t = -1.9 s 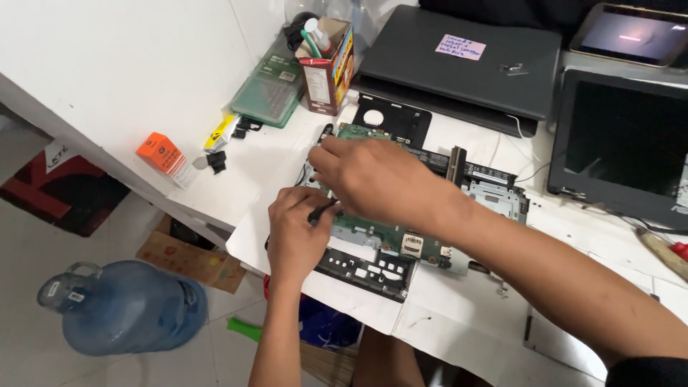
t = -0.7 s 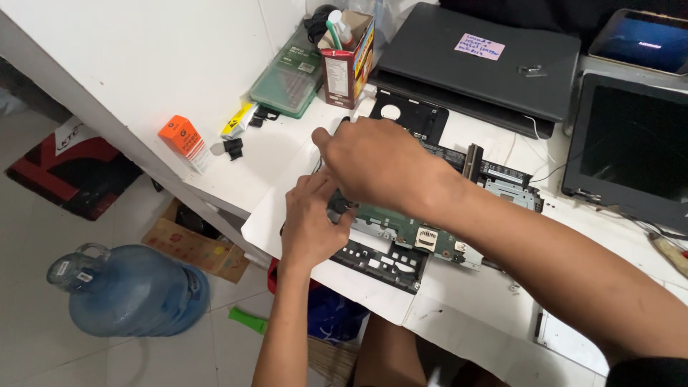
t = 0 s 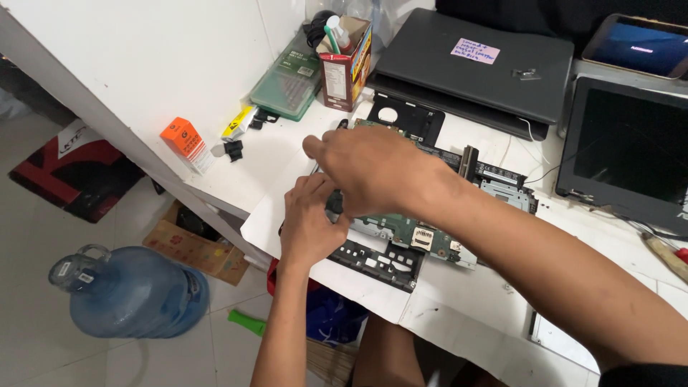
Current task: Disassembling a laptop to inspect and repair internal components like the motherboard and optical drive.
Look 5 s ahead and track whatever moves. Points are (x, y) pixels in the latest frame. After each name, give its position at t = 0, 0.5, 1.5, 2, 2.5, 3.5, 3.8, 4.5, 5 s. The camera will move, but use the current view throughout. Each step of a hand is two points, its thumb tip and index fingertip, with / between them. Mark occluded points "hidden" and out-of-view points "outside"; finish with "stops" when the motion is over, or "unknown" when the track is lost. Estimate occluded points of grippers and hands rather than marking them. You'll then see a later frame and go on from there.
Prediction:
black and white precision screwdriver: hidden hidden hidden hidden (340, 216) hidden hidden hidden (480, 161)
right hand: (354, 192)/(327, 159) (358, 188)/(319, 151) (339, 192)/(318, 159) (331, 190)/(321, 169) (332, 185)/(322, 159) (334, 184)/(330, 175) (346, 182)/(336, 170) (338, 188)/(327, 178) (478, 164)/(477, 148)

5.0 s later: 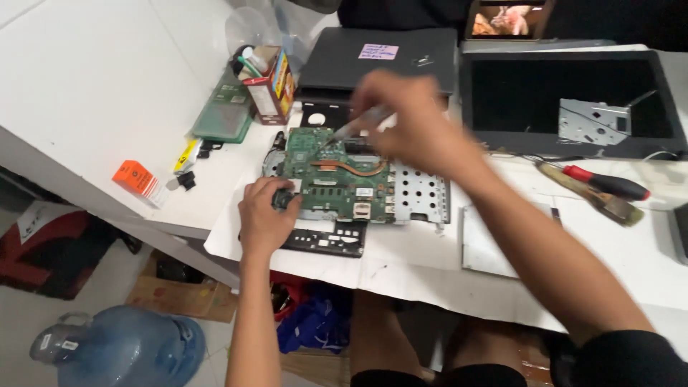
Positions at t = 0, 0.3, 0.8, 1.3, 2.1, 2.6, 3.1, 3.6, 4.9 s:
black and white precision screwdriver: (362, 123) (557, 103) (559, 145) (545, 146) (560, 144) stops
left hand: (298, 196)/(293, 190) (304, 188)/(296, 186) (490, 161)/(495, 151) (478, 169)/(487, 165) (501, 175)/(496, 176) (501, 171)/(493, 175) (501, 172)/(493, 177) (500, 161)/(483, 176) (500, 161)/(495, 166)
right hand: (363, 126)/(355, 113) (568, 104)/(585, 96) (560, 137)/(569, 127) (547, 143)/(555, 133) (572, 134)/(581, 129) (572, 136)/(584, 129) (571, 136)/(583, 130) (577, 134)/(589, 128) (570, 146)/(583, 134)

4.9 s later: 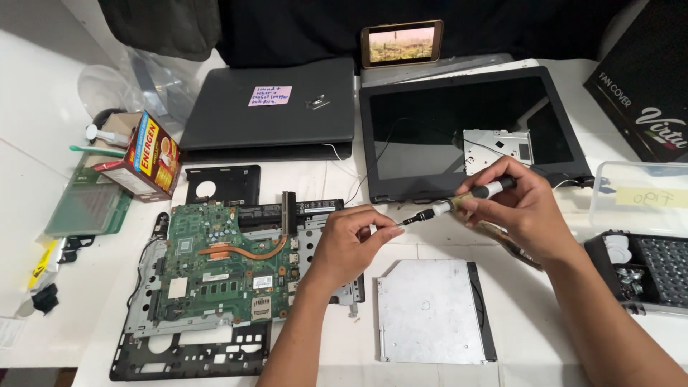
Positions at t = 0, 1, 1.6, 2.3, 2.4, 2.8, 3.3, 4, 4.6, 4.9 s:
black and white precision screwdriver: (459, 201) (451, 199) (450, 199) (472, 201) (474, 203) (475, 205) (466, 208) (463, 207) (463, 201) (461, 201)
left hand: (399, 230)/(396, 236) (389, 226)/(391, 221) (390, 222)/(390, 220) (392, 232)/(395, 214) (387, 229)/(394, 215) (397, 254)/(394, 244) (403, 241)/(407, 238) (388, 219)/(379, 242) (385, 215)/(385, 222) (385, 216)/(385, 223)
right hand: (467, 205)/(478, 191) (455, 204)/(465, 186) (456, 203)/(464, 186) (482, 197)/(490, 182) (484, 201)/(493, 183) (487, 204)/(499, 185) (479, 207)/(491, 190) (472, 207)/(489, 193) stops

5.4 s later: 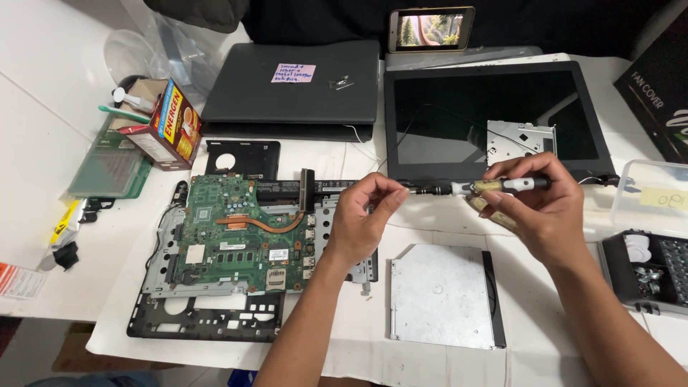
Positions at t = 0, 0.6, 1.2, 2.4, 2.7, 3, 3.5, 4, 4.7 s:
black and white precision screwdriver: (480, 187) (474, 186) (474, 186) (473, 186) (473, 186) (473, 186) (481, 175) (493, 167) (474, 195)
left hand: (404, 193)/(404, 197) (401, 188)/(401, 194) (402, 192)/(404, 193) (400, 191)/(401, 192) (399, 190)/(400, 192) (399, 191)/(400, 192) (385, 189)/(388, 172) (509, 366)/(500, 352) (508, 354)/(494, 339)
right hand: (491, 197)/(512, 179) (481, 190)/(499, 180) (486, 189)/(502, 180) (483, 190)/(492, 177) (481, 196)/(494, 180) (481, 196)/(494, 182) (501, 183)/(514, 168) (509, 171)/(527, 161) (486, 194)/(504, 174)

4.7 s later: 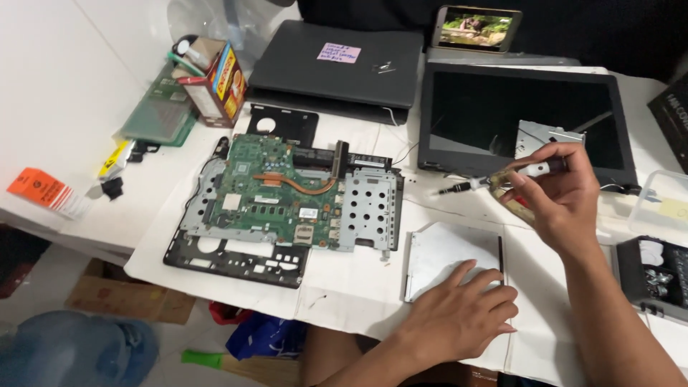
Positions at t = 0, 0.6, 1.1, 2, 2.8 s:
black and white precision screwdriver: (503, 177) (448, 205) (438, 209) (436, 215) (422, 217)
right hand: (514, 177)/(535, 160) (454, 210)/(458, 176) (443, 213)/(444, 182) (434, 223)/(438, 209) (414, 219)/(420, 198)

